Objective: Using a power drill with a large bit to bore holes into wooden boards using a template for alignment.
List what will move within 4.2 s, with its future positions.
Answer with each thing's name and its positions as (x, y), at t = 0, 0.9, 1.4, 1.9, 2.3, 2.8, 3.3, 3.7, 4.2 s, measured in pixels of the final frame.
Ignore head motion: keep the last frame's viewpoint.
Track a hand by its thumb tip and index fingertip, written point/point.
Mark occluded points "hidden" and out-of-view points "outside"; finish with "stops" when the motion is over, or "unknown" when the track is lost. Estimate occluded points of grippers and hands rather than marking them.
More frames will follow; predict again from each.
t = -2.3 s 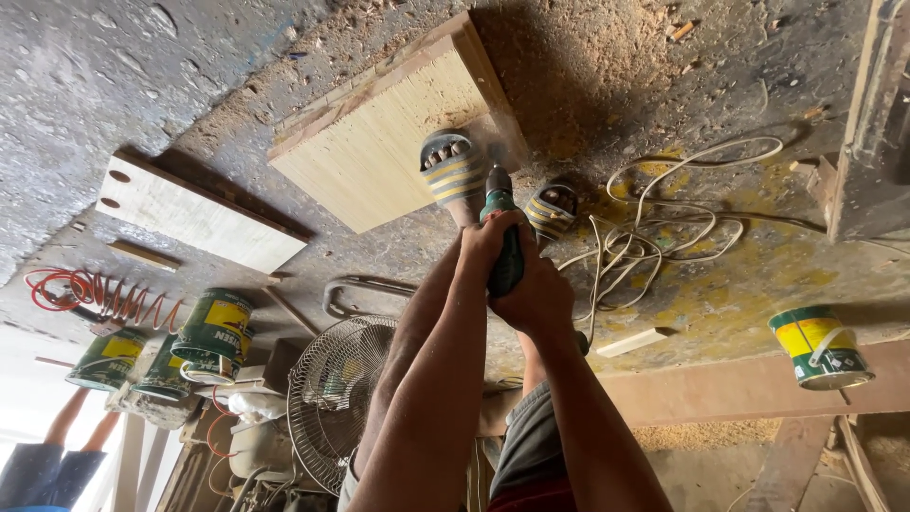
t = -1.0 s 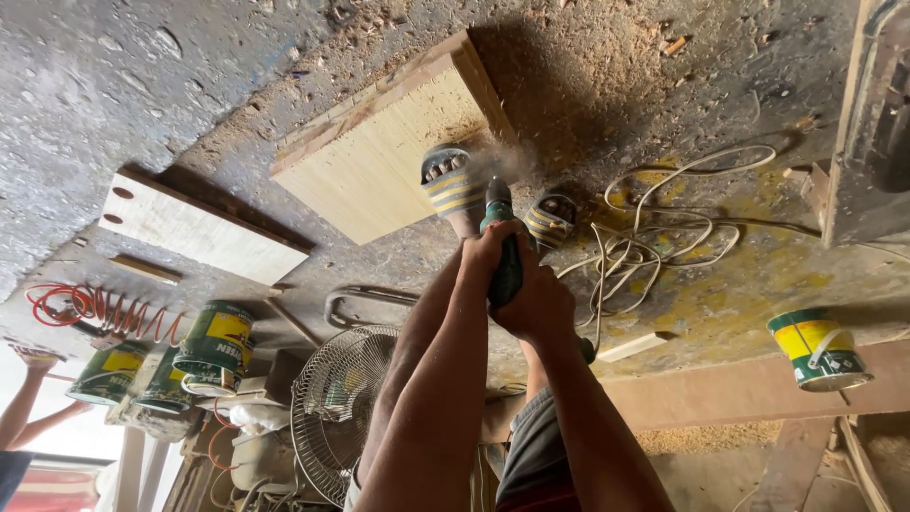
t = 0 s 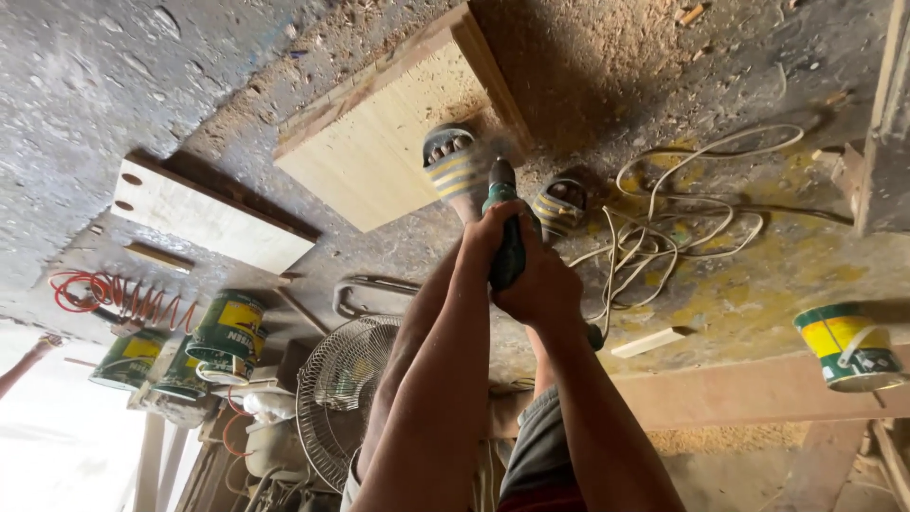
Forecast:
green corded power drill: (505, 220) (588, 421) (537, 299) (509, 239) (493, 230) (490, 226) (493, 221) (487, 221) (500, 219)
left hand: (524, 205)/(518, 221) (599, 365)/(588, 364) (558, 294)/(517, 262) (526, 232)/(490, 208) (516, 214)/(510, 229) (511, 212)/(508, 231) (515, 209)/(508, 231) (503, 203)/(506, 229) (522, 205)/(517, 228)
right hand: (495, 285)/(523, 217) (595, 489)/(618, 421) (535, 375)/(558, 296) (511, 305)/(534, 239) (478, 288)/(508, 219) (477, 286)/(507, 218) (481, 285)/(510, 218) (483, 287)/(506, 214) (494, 289)/(521, 217)

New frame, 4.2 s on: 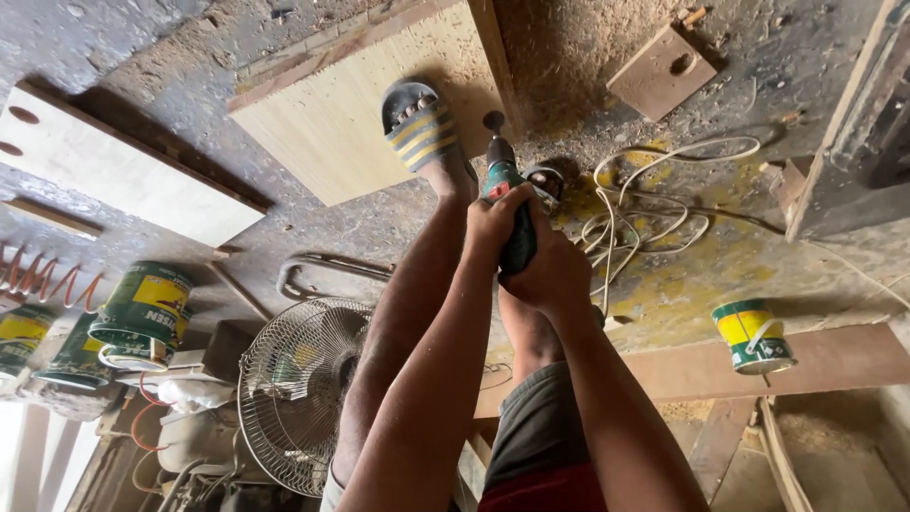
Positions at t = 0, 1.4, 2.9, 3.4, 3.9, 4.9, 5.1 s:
green corded power drill: (508, 202) (507, 209) (543, 205) (532, 210) (530, 202) (541, 330) (542, 315)
left hand: (533, 188)/(520, 212) (522, 185)/(511, 211) (551, 189)/(538, 200) (556, 184)/(533, 201) (536, 184)/(530, 199) (521, 265)/(524, 280) (531, 263)/(529, 275)
right hand: (499, 275)/(529, 201) (495, 274)/(520, 198) (514, 262)/(540, 191) (505, 268)/(533, 197) (507, 264)/(533, 192) (556, 372)/(551, 332) (555, 344)/(551, 314)

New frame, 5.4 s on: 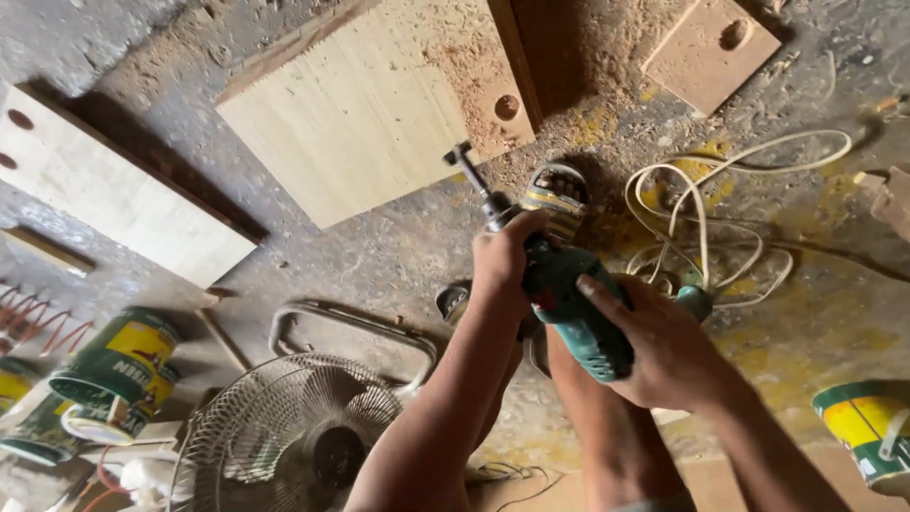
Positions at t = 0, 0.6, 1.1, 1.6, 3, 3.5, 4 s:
green corded power drill: (566, 292) (727, 209) (746, 210) (738, 205) stops
small square wooden template with a hole: (711, 53) (711, 53) (711, 53) (719, 53) (446, 72) stops
light plywood board: (378, 102) (378, 102) (385, 98) (380, 133) stops
left hand: (550, 220)/(553, 237) (239, 82)/(230, 61) (430, 114)/(362, 4) (408, 146)/(349, 40) (426, 82)/(399, 37) (464, 59)/(445, 16) (467, 55)/(450, 12)
right hand: (603, 380)/(583, 283) (691, 213)/(767, 212) (723, 202)/(767, 231) (690, 114)/(794, 36) (484, 103)/(500, 62) (483, 104)/(493, 73) (486, 100)/(493, 73)

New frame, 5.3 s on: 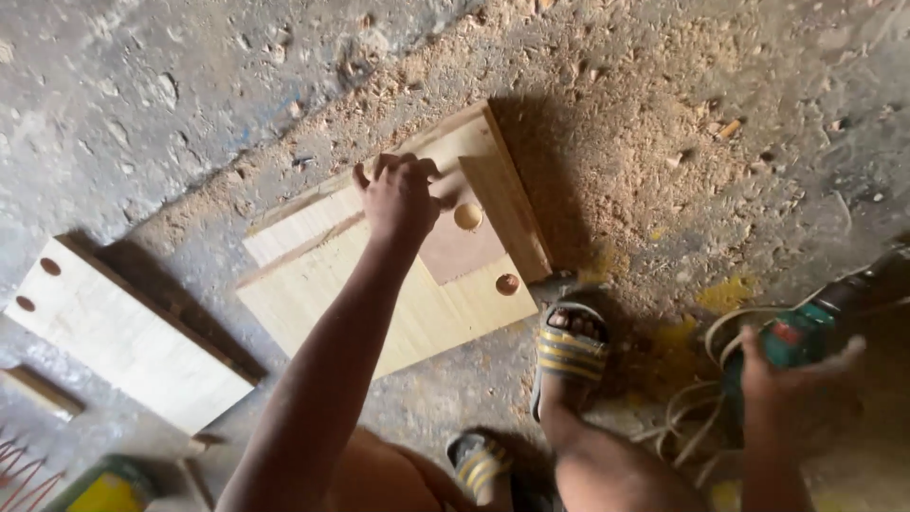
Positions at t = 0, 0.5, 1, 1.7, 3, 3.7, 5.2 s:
green corded power drill: (789, 344) (793, 401) (704, 475) (477, 298) (443, 263) (450, 271) (444, 263)
left hand: (445, 206)/(438, 180) (430, 202)/(433, 193) (432, 202)/(428, 183) (491, 219)/(458, 234) (471, 212)/(461, 260) (488, 214)/(472, 269) (472, 212)/(466, 252)
right hand: (738, 328)/(840, 336) (759, 376)/(839, 381) (679, 511)/(713, 414) (450, 421)/(509, 287) (357, 300)/(459, 214) (378, 303)/(463, 216) (386, 312)/(461, 224)

